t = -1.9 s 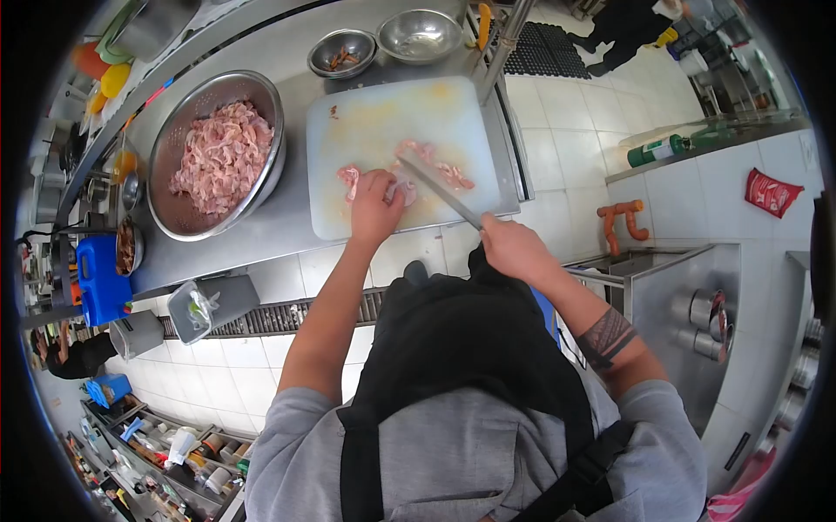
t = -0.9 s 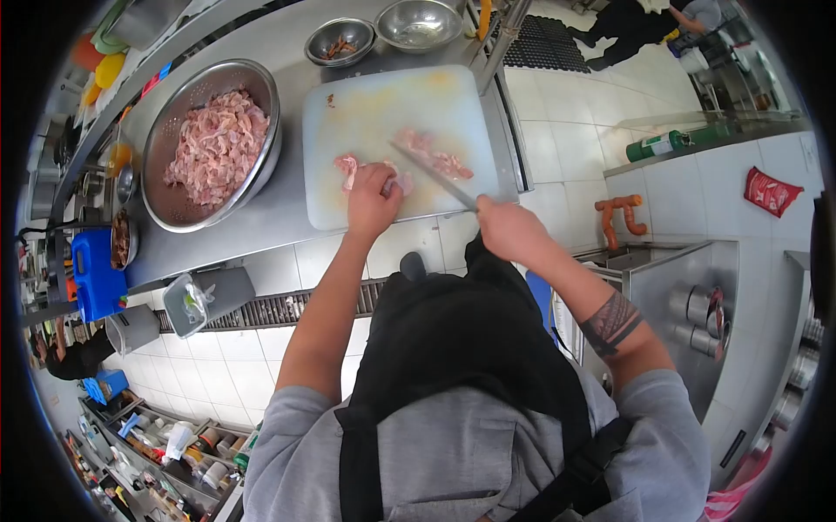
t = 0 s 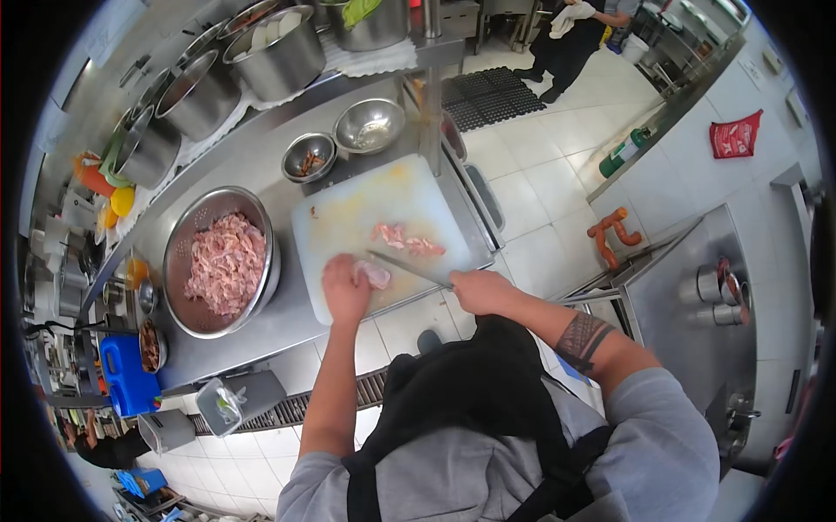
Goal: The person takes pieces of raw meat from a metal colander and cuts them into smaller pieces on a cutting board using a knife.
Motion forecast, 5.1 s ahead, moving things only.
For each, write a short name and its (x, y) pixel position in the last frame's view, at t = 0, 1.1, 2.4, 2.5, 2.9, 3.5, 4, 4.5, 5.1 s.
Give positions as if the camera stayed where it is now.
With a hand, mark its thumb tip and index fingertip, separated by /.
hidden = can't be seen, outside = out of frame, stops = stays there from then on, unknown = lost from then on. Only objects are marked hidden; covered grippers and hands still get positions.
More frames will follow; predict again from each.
large knife with yellow handle: (427, 277) (430, 270) (403, 260) (387, 251) (438, 269) (384, 254) (406, 238) (400, 233) (425, 270)
left hand: (363, 273)/(354, 260) (387, 274)/(381, 263) (398, 267)/(394, 261) (399, 269)/(395, 261) (392, 267)/(385, 260) (392, 270)/(389, 263) (387, 269)/(385, 264) (404, 259)/(400, 250) (384, 273)/(379, 267)
right hand: (464, 295)/(461, 287) (459, 291)/(465, 288) (433, 280)/(432, 274) (417, 271)/(415, 262) (467, 291)/(473, 286) (414, 277)/(414, 268) (431, 263)/(431, 249) (420, 260)/(425, 250) (453, 287)/(459, 283)

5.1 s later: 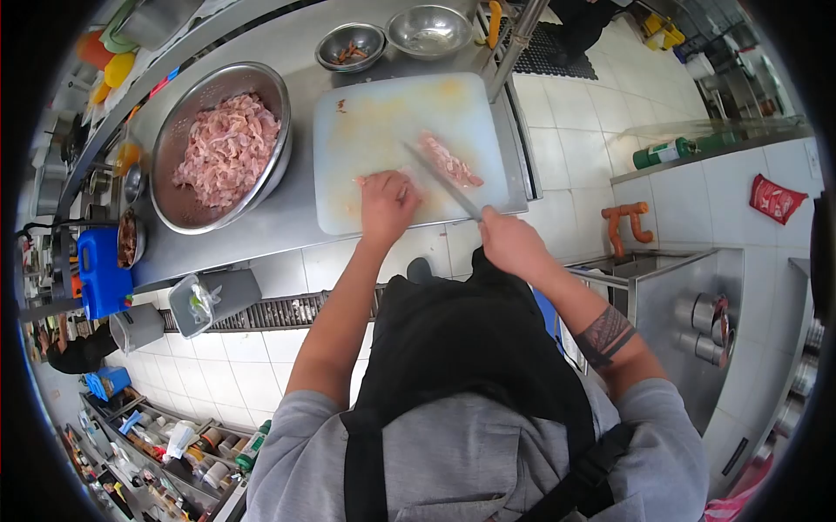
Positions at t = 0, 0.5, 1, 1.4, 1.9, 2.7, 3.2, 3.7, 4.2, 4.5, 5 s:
large knife with yellow handle: (460, 198) (415, 177) (461, 211) (411, 181) (461, 203) (443, 208) (428, 207) (431, 171) (422, 193) (470, 189) (440, 215)
left hand: (411, 190)/(407, 181) (409, 187)/(408, 176) (407, 198)/(402, 185) (412, 195)/(409, 183) (407, 196)/(401, 186) (399, 191)/(397, 186) (400, 196)/(396, 188) (397, 194)/(391, 187) (394, 192)/(392, 188) (396, 192)/(390, 188) (384, 200)/(380, 191)
right hand: (487, 226)/(493, 224) (448, 209)/(447, 201) (489, 239)/(495, 235) (443, 213)/(445, 206) (488, 234)/(493, 229) (474, 234)/(477, 229) (455, 235)/(463, 228) (458, 198)/(455, 183) (454, 220)/(457, 214) (502, 212)/(508, 207) (470, 241)/(477, 236)

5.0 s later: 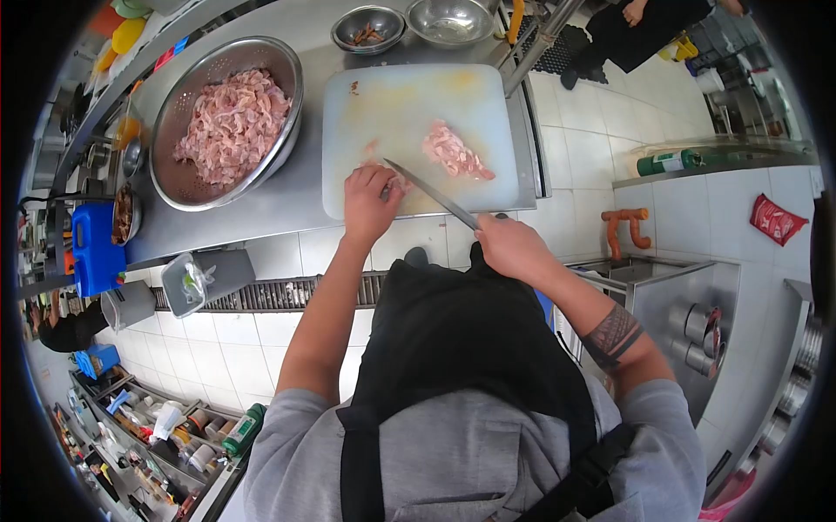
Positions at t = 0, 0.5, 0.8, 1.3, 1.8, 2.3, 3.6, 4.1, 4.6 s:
large knife with yellow handle: (451, 206) (394, 170) (442, 201) (427, 205) (413, 194) (457, 188) (424, 172) (437, 216) (455, 112)
raw chicken piece: (391, 184) (383, 176) (384, 185) (378, 188) (373, 184) (367, 173) (407, 172) (397, 169) (388, 167)
left hand: (394, 186)/(390, 177) (399, 184)/(397, 176) (391, 187)/(390, 178) (383, 184)/(379, 170) (383, 185)/(379, 171) (379, 183)/(362, 181) (414, 182)/(415, 175) (409, 185)/(413, 176) (402, 229)/(413, 221)
right hand: (480, 235)/(486, 230) (431, 202)/(430, 194) (476, 226)/(478, 219) (458, 235)/(462, 229) (446, 225)/(445, 217) (478, 217)/(485, 216) (436, 205)/(443, 205) (452, 257)/(459, 255) (462, 143)/(475, 146)

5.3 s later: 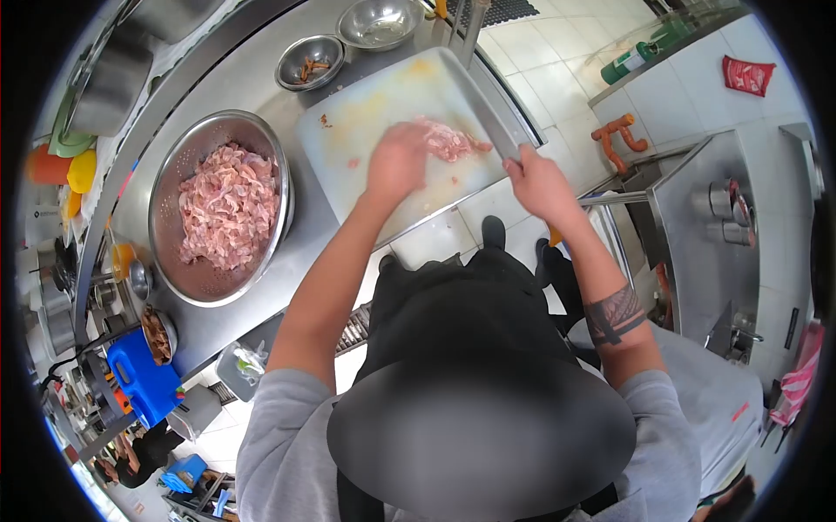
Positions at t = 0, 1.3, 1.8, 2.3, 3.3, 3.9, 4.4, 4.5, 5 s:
large knife with yellow handle: (496, 132) (435, 205) (448, 191) (404, 182) (437, 186) (462, 182) (461, 214) (453, 208) (435, 192)
raw chicken piece: hidden (378, 175) (375, 181) (370, 171) (349, 190) (416, 184) (419, 192) (418, 190) (406, 174)
left hand: (424, 145)/(426, 135) (384, 182)/(378, 169) (371, 193)/(367, 184) (386, 187)/(384, 174) (353, 189)/(347, 182) (402, 180)/(402, 166) (417, 195)/(415, 184) (416, 194)/(414, 183) (401, 181)/(398, 176)
right hand: (509, 162)/(521, 164) (460, 231)/(470, 227) (473, 223)/(481, 217) (438, 211)/(440, 205) (467, 212)/(473, 208) (481, 207)/(492, 206) (490, 243)/(498, 241) (483, 239)/(488, 235) (466, 221)/(469, 216)

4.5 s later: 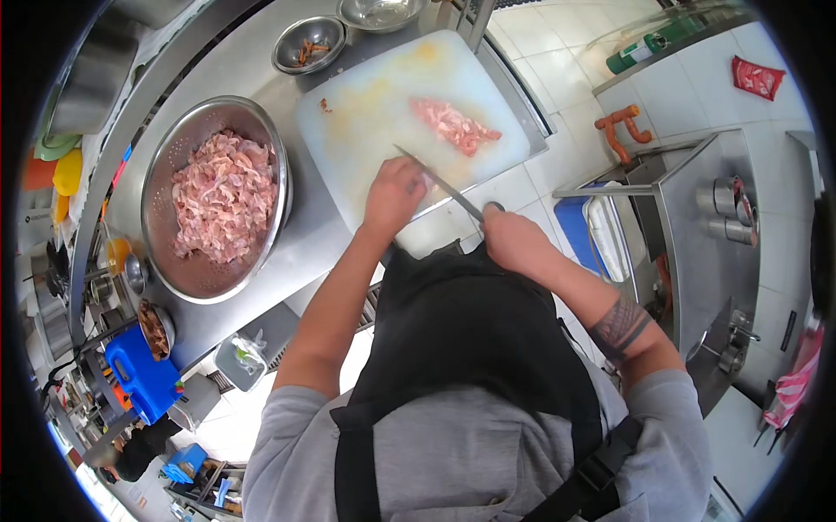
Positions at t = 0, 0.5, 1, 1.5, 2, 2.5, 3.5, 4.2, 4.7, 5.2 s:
large knife with yellow handle: (460, 198) (441, 181) (409, 155) (489, 143) (480, 143) (426, 176) (486, 168) (487, 172) (493, 177) (515, 183)
raw chicken piece: (423, 179) (411, 162) (409, 158) (415, 155) hidden hidden hidden hidden hidden hidden
pile of cut chicken strips: (455, 125) (455, 125) (455, 125) (455, 125) (434, 156) (424, 147) hidden hidden hidden hidden
left hand: (421, 183)/(419, 172) (406, 170)/(403, 164) (408, 171)/(405, 164) (405, 161)/(411, 149) (411, 122)/(389, 99) (436, 143)/(423, 128) (231, 231)/(206, 202) (248, 232)/(244, 224) (249, 174)/(233, 162) (220, 172)/(213, 158)
right hand: (490, 232)/(496, 227) (474, 212)/(477, 207) (442, 188)/(444, 180) (510, 180)/(517, 177) (508, 180)/(509, 173) (418, 205)/(418, 211) (483, 194)/(483, 200) (492, 206)/(494, 212) (496, 208)/(497, 212) (517, 214)/(519, 222)

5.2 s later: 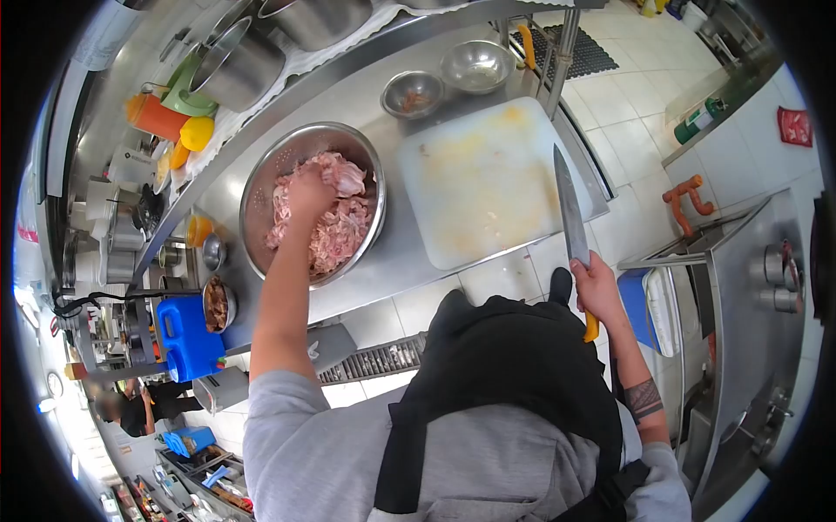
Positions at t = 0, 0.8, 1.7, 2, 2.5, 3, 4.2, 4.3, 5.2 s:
large knife with yellow handle: (575, 235) (545, 229) (548, 230) (547, 234) (561, 238) (561, 236) (577, 245) (578, 245) (601, 227)
large raw chicken thigh fillet: (340, 175) (332, 194) (321, 216) (326, 218) (275, 206) (316, 169) (506, 192) (498, 193) (509, 193)
left hand: (326, 183)/(321, 171) (320, 198)/(312, 165) (282, 216)/(272, 190) (311, 233)/(323, 209) (260, 183)/(276, 178) (302, 188)/(317, 149) (502, 185)/(498, 177) (480, 185)/(478, 177) (496, 184)/(487, 165)
right hand: (574, 262)/(576, 271) (550, 255)/(553, 261) (552, 255)/(554, 261) (551, 258)/(555, 265) (562, 261)/(564, 267) (563, 260)/(564, 266) (578, 266)/(582, 277) (578, 266)/(582, 277) (610, 248)/(613, 255)

